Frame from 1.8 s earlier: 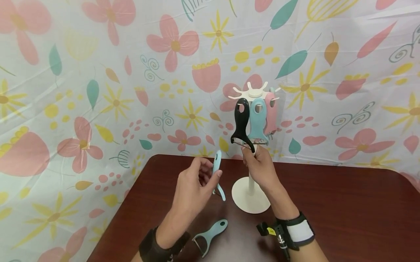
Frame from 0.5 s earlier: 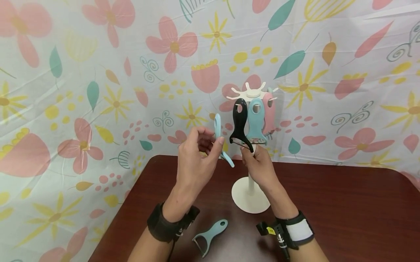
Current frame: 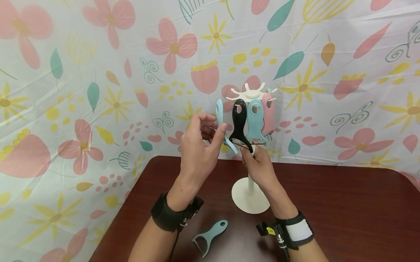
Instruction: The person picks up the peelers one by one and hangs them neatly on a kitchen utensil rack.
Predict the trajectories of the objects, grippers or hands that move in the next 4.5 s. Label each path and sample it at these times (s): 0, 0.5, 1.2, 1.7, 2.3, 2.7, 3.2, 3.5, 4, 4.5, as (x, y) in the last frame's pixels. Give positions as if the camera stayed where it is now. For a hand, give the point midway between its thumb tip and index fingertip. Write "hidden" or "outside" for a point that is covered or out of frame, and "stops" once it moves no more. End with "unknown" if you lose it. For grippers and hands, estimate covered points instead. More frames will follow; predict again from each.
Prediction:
light blue peeler: (220, 125) (227, 120) stops
light blue peeler: (211, 234) (211, 234) (211, 234) (211, 234) (211, 234) (211, 234) (211, 234) (211, 234) (211, 234) (217, 227)
left hand: (227, 123) (232, 117) (236, 116) (234, 120) (230, 127) (223, 139) (224, 163) (230, 181) (232, 207) (231, 220)

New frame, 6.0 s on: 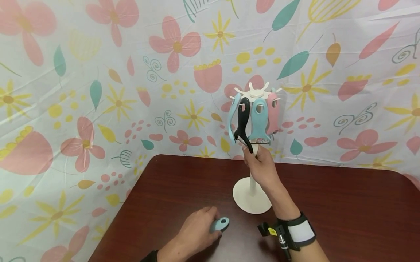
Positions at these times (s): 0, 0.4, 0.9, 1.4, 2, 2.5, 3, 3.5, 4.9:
light blue peeler: (217, 226) (217, 217) (216, 204) (216, 185) (216, 152) (220, 135) (221, 121) (225, 113) (230, 111)
left hand: (225, 227) (227, 216) (228, 201) (226, 180) (224, 147) (226, 128) (227, 116) (231, 106) (237, 102)

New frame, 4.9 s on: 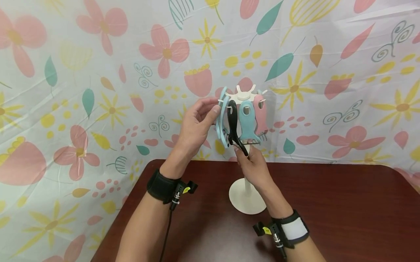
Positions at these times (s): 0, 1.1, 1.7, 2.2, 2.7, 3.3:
left hand: (225, 104) (223, 111) (214, 131) (216, 147) (216, 163) (214, 169)

